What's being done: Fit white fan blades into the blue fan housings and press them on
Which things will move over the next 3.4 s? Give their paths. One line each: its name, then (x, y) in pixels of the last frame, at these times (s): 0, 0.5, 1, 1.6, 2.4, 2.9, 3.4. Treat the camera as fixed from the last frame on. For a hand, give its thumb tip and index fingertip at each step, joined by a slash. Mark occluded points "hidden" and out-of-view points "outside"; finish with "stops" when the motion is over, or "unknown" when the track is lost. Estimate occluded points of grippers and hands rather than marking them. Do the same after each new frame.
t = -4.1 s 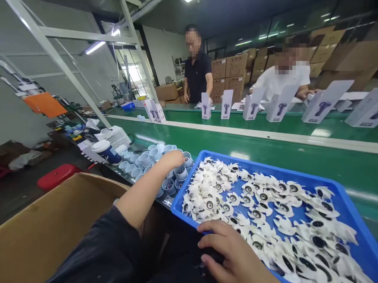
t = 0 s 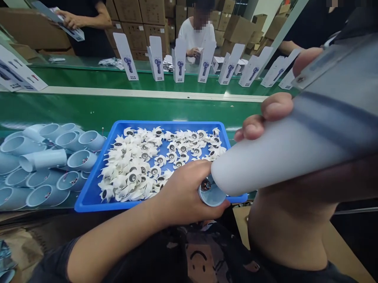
blue fan housing: (212, 191) (213, 195) (146, 182) (132, 188) (124, 189) (112, 194) (117, 180)
white fan blade: hidden hidden hidden hidden (120, 187) (102, 192) (116, 179)
left hand: (225, 198)/(220, 184) (224, 202)/(221, 181) (153, 194)/(156, 167) (143, 204)/(144, 170) (138, 187)/(138, 168) (133, 189)/(127, 174) (143, 182)/(132, 162)

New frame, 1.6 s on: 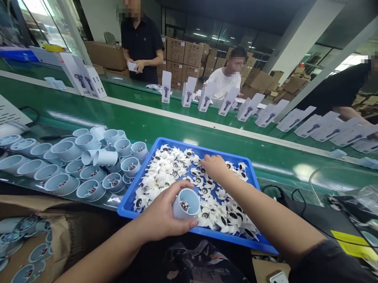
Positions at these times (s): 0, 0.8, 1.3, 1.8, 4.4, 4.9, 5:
blue fan housing: (187, 204) (184, 205) (194, 208) (186, 195) (214, 146) stops
blue fan housing: hidden hidden hidden hidden (254, 228) (255, 235) (233, 216)
white fan blade: hidden (187, 202) (193, 205) (185, 194) (215, 144) stops
left hand: (194, 223)/(193, 189) (190, 205)/(194, 187) (196, 207)/(200, 192) (197, 202)/(194, 182) (269, 243)/(266, 220) (266, 253)/(264, 218) (240, 240)/(240, 201)
right hand: (200, 168)/(203, 165) (192, 201)/(185, 196) (190, 215)/(179, 183) (194, 211)/(191, 179) unknown

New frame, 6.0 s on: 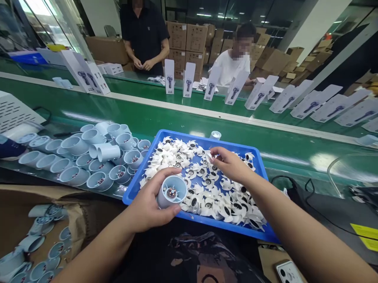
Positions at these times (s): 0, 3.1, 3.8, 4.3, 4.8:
blue fan housing: (172, 192) (216, 137) stops
blue fan housing: hidden (250, 211) (191, 182) (171, 185) (173, 186)
white fan blade: (210, 156) (216, 136) stops
left hand: (180, 205)/(179, 172) (266, 227)/(267, 200) (199, 197)/(197, 172) (184, 204)/(175, 172) (186, 206)/(180, 175)

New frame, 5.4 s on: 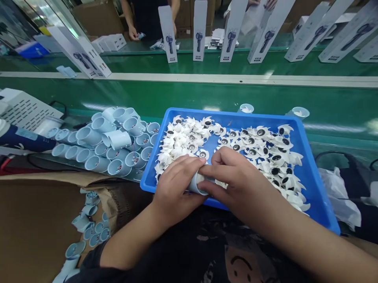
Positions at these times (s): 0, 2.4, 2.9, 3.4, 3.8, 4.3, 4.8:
blue fan housing: (199, 183) (250, 108) stops
blue fan housing: hidden (331, 226) (306, 208) (211, 168) (203, 175) (219, 183) (230, 203)
white fan blade: (204, 182) (250, 106) stops
white fan blade: hidden hidden hidden hidden (247, 162) (253, 174) (244, 192)
left hand: (209, 183)/(211, 163) (330, 239)/(323, 208) (294, 224)/(300, 178) (217, 174)/(207, 151) (212, 179)/(201, 156) (214, 192)/(220, 158) (233, 198)/(243, 178)

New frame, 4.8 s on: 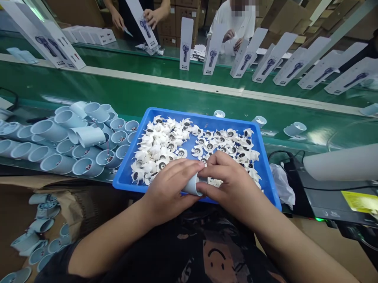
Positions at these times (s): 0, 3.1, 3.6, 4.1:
white applicator bottle: (343, 165) hidden hidden (366, 199)
blue fan housing: (194, 184) (197, 110) stops
blue fan housing: hidden (252, 204) (227, 193) (146, 165)
white fan blade: (211, 181) (197, 109) stops
left hand: (201, 186)/(209, 167) (277, 227)/(266, 193) (235, 213)/(241, 170) (169, 174)/(146, 148)

